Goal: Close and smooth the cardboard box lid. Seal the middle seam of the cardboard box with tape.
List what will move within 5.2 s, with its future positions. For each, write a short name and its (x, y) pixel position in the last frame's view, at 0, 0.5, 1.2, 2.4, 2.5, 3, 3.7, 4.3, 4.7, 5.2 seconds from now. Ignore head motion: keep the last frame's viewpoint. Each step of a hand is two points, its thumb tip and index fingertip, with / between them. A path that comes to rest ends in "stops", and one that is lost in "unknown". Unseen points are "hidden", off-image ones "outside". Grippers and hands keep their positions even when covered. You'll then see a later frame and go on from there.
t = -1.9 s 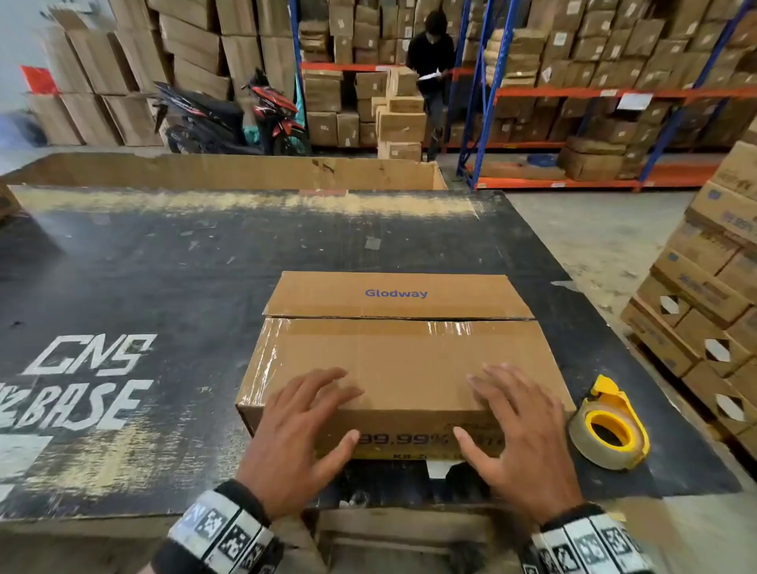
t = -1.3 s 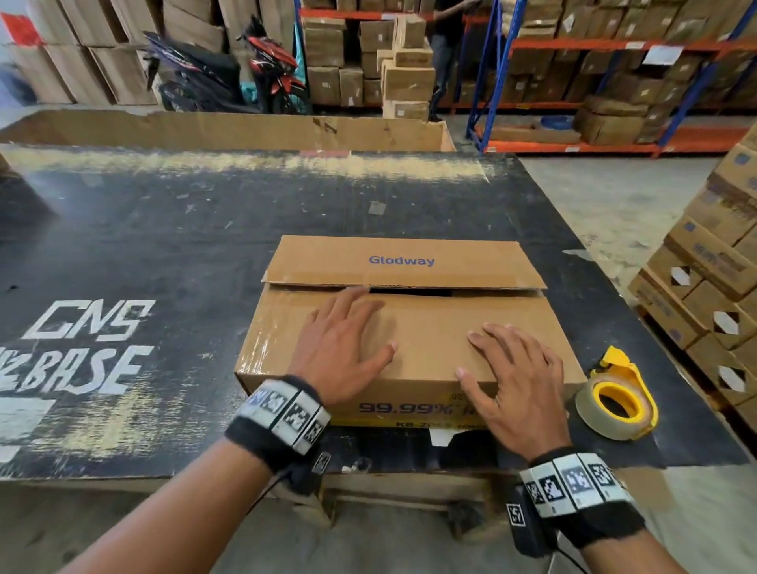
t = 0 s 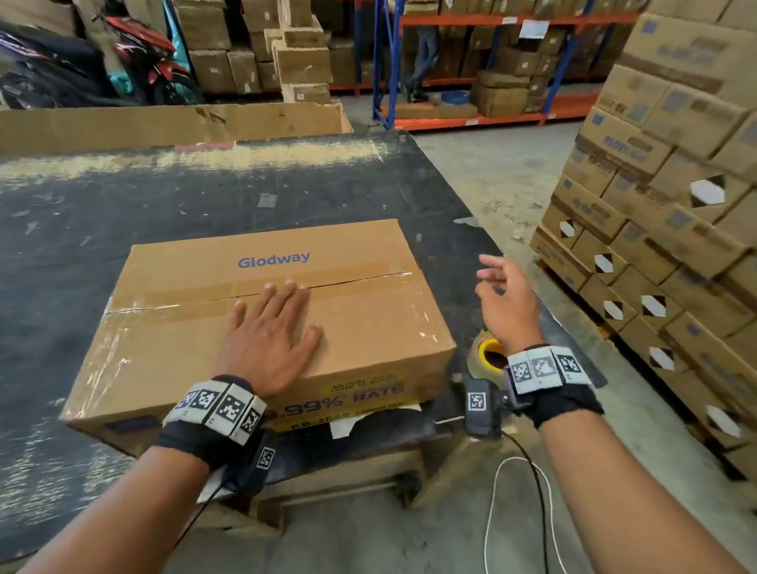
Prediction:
yellow tape dispenser with clear tape roll: (488, 355) (496, 345) (392, 218) (110, 258) (115, 260) (105, 260) (137, 258) (135, 258) (127, 257) (176, 256)
left hand: (317, 323)/(305, 284) (317, 322)/(303, 285) (316, 320)/(302, 279) (127, 350)/(133, 306) (86, 326)/(89, 302) (73, 263)/(81, 247) (49, 309)/(51, 293) (108, 326)/(111, 316) (95, 320)/(94, 283) (128, 329)/(120, 280)
right hand: (477, 287)/(478, 262) (502, 345)/(504, 347) (380, 233)/(383, 203) (128, 281)/(129, 241) (135, 279)/(134, 242) (127, 284)/(126, 244) (144, 278)/(155, 242) (142, 280)/(152, 247) (131, 271)/(149, 244) (182, 276)/(180, 246)

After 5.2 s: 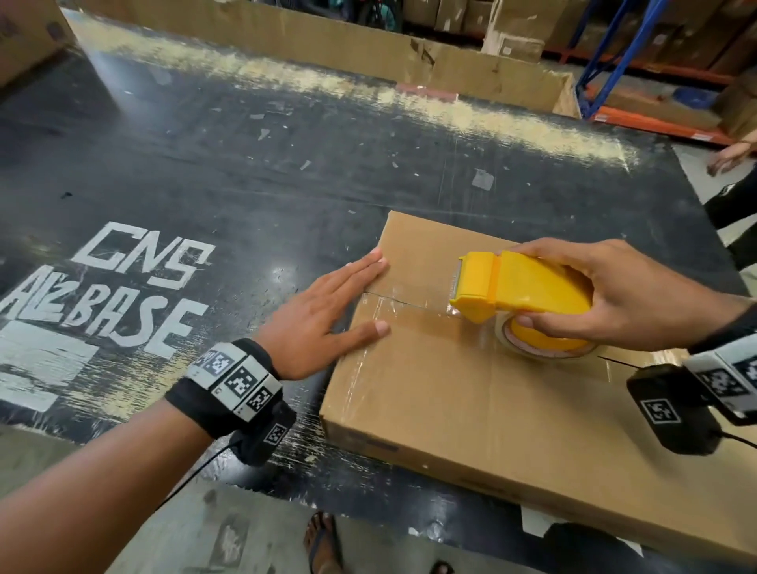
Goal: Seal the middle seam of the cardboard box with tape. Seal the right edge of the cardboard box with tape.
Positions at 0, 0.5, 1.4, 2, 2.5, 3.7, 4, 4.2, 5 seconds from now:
yellow tape dispenser with clear tape roll: (528, 298) outside outside outside outside outside outside outside outside
left hand: (384, 326)/(387, 260) (395, 329)/(399, 265) (655, 425)/(596, 327) (690, 439)/(607, 331) (711, 441)/(609, 326) outside outside outside (694, 292)/(706, 290)
right hand: (525, 329)/(495, 263) outside outside outside outside outside outside outside outside

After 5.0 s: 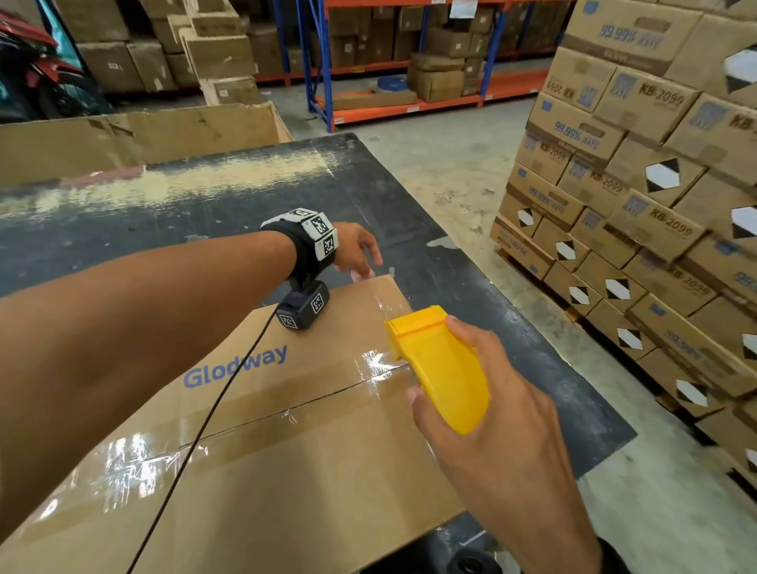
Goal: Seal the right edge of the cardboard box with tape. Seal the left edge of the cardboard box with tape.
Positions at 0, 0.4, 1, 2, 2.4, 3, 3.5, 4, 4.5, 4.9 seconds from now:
yellow tape dispenser with clear tape roll: (440, 369) (439, 376) (487, 440) outside outside outside hidden outside outside outside
left hand: (370, 276)/(381, 268) (363, 268)/(382, 259) (374, 356)/(395, 284) (498, 489)/(502, 400) (575, 541)/(574, 468) outside/(403, 561) outside (37, 330)/(58, 313) (65, 354)/(92, 339) (4, 376)/(40, 359)
right hand: (405, 396)/(448, 320) (411, 398)/(445, 328) (455, 452)/(492, 366) outside outside outside unknown

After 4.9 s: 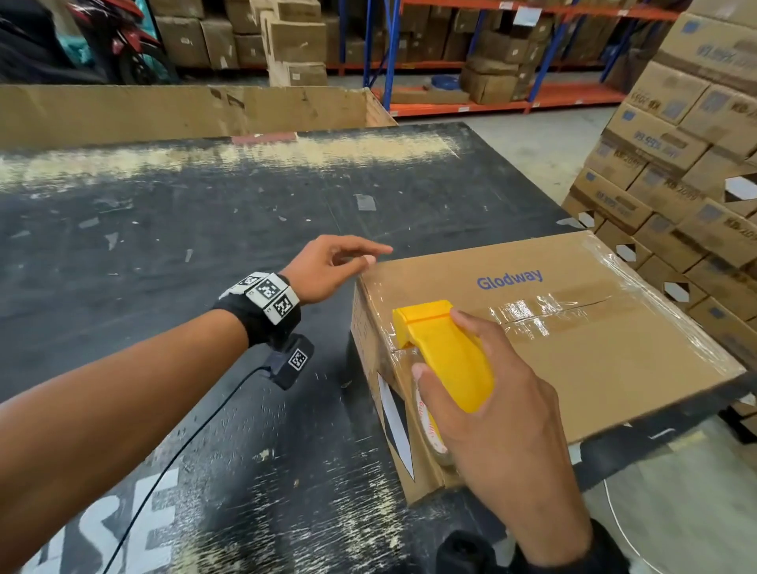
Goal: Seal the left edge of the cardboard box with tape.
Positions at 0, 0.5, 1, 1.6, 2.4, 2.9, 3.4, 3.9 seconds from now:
yellow tape dispenser with clear tape roll: (442, 361) (518, 513) outside outside outside (691, 373) (718, 371) outside
left hand: (369, 261)/(387, 253) (373, 274)/(391, 268) (375, 276)/(391, 269) (474, 480)/(490, 421) outside (715, 401)/(749, 352) (752, 400)/outside (533, 459)/(477, 409)
right hand: (418, 366)/(452, 312) (475, 555)/(498, 444) (538, 542)/(557, 455) outside/(536, 533) outside (703, 372)/(696, 367) (720, 356)/(721, 338) (691, 372)/(688, 337)

